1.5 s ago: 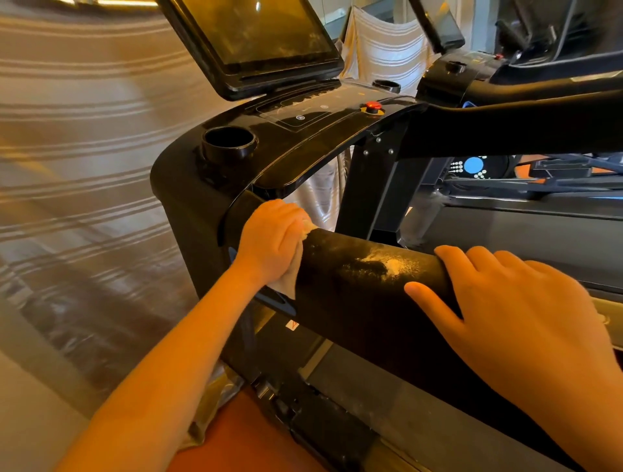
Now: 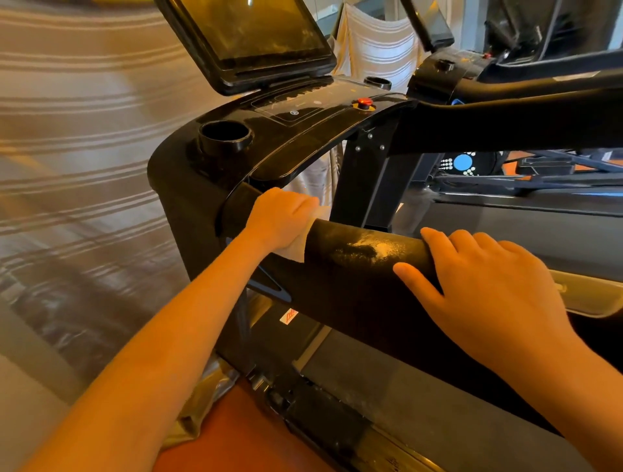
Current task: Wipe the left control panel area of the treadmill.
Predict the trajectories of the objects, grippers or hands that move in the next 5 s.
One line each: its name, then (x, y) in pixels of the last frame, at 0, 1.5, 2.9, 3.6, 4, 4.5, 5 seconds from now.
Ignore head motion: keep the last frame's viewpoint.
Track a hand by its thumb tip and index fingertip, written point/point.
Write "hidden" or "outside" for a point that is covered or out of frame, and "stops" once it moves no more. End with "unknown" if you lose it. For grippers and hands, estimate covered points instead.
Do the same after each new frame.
white cleaning wipe: (298, 241) (317, 330) (320, 269) (358, 248) (312, 246) (347, 273) (371, 280)
left hand: (302, 211)/(299, 213) (327, 302)/(313, 296) (348, 268)/(307, 260) (369, 243)/(357, 227) (312, 226)/(316, 213) (375, 301)/(330, 266) (375, 234)/(372, 218)
right hand: (398, 270)/(400, 213) (394, 266)/(420, 231) (469, 286)/(454, 247) (467, 289)/(447, 233) (458, 281)/(462, 254) (452, 284)/(461, 259) (451, 279)/(455, 254)

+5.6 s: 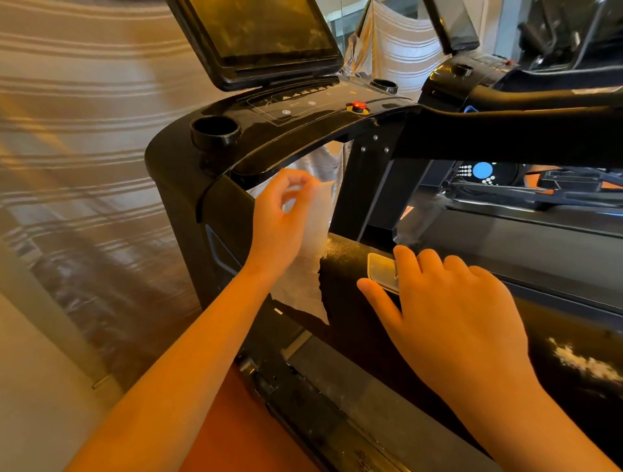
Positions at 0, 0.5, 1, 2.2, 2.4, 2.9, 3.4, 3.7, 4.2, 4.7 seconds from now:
white cleaning wipe: (307, 255) (305, 277) (297, 267) (253, 238) (246, 214) (297, 305) (276, 294) (324, 333) (337, 355) (308, 246)
left hand: (314, 188)/(315, 184) (333, 235)/(344, 236) (337, 239)/(340, 241) (278, 203)/(277, 202) (267, 211)/(278, 208) (341, 319)/(306, 291) (296, 292)/(270, 267) (292, 301)/(281, 292) (369, 347)/(336, 337) (346, 260)/(319, 226)
right hand: (359, 281)/(395, 271) (359, 284)/(400, 278) (363, 291)/(407, 279) (365, 298)/(407, 279) (362, 289)/(408, 280) (360, 286)/(406, 274) (363, 290)/(390, 237) (368, 289)/(402, 258) (362, 290)/(392, 240) (365, 281)/(388, 233)

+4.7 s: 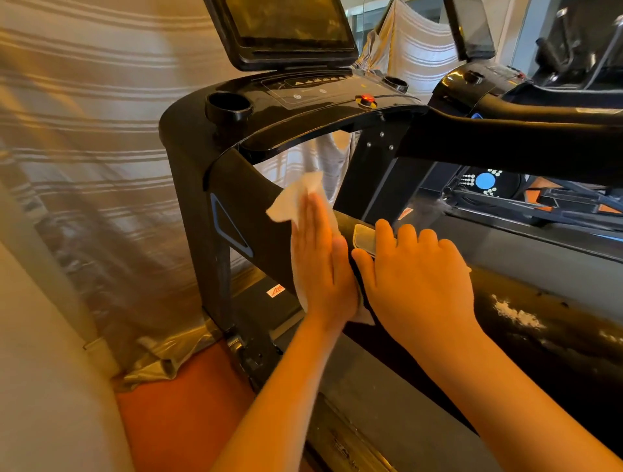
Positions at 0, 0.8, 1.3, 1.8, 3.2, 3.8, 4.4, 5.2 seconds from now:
white cleaning wipe: (304, 214) (325, 240) (355, 221) (330, 223) (312, 238) (317, 240) (327, 246) (303, 244)
left hand: (336, 229)/(315, 198) (348, 225)/(344, 224) (375, 215)/(355, 224) (333, 193)/(346, 189) (362, 238)/(354, 232) (362, 239)/(354, 229) (364, 206)/(351, 228) (331, 206)/(321, 219)

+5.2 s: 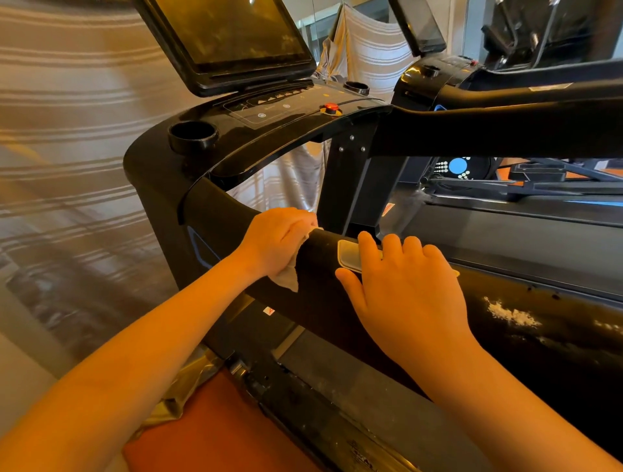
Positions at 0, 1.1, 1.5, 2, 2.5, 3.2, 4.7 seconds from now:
white cleaning wipe: (289, 265) (238, 234) (273, 255) (303, 255) (299, 266) (306, 267) (276, 264)
left hand: (311, 223)/(303, 237) (243, 216)/(243, 220) (281, 224)/(276, 232) (328, 225)/(330, 220) (329, 220)/(322, 241) (340, 242)/(342, 235) (338, 278)/(299, 258)
right hand: (330, 266)/(352, 218) (336, 271)/(364, 241) (331, 264)/(360, 227) (328, 265)/(356, 226) (329, 268)/(356, 221) (340, 263)/(374, 270) (361, 272)/(380, 245)

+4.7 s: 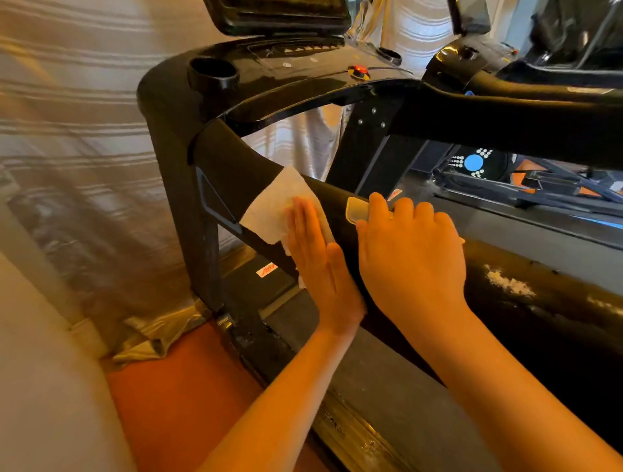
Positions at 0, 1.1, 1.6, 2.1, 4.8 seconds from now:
white cleaning wipe: (282, 214) (339, 266) (364, 289) (363, 284) (449, 283)
left hand: (341, 237)/(306, 212) (362, 258)/(304, 245) (355, 262)/(304, 237) (354, 249)/(311, 225) (510, 210)/(376, 194)
right hand: (366, 231)/(389, 210) (355, 222)/(375, 191) (381, 264)/(392, 194) (460, 282)/(432, 219) outside

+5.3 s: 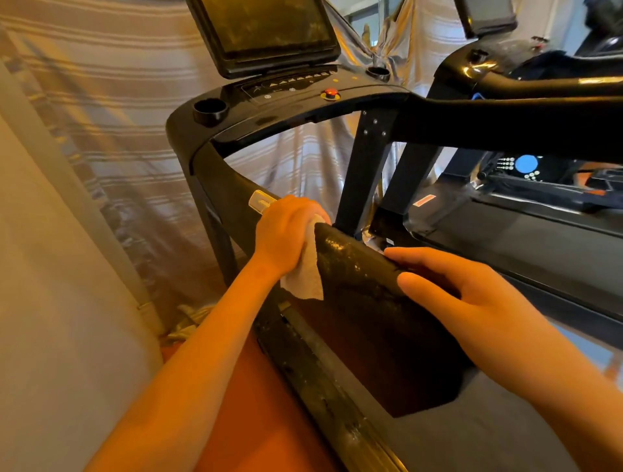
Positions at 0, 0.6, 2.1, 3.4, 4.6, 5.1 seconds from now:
white cleaning wipe: (305, 263) (338, 293) (314, 263) (311, 233) (299, 257) (317, 285)
left hand: (323, 222)/(312, 223) (361, 225)/(373, 245) (324, 229)/(324, 238) (312, 251)/(319, 225) (307, 205)/(311, 207) (329, 226)/(331, 234)
right hand: (414, 279)/(379, 243) (401, 272)/(396, 252) (431, 273)/(391, 251) (417, 268)/(393, 257) (419, 268)/(396, 255) (416, 269)/(388, 256)

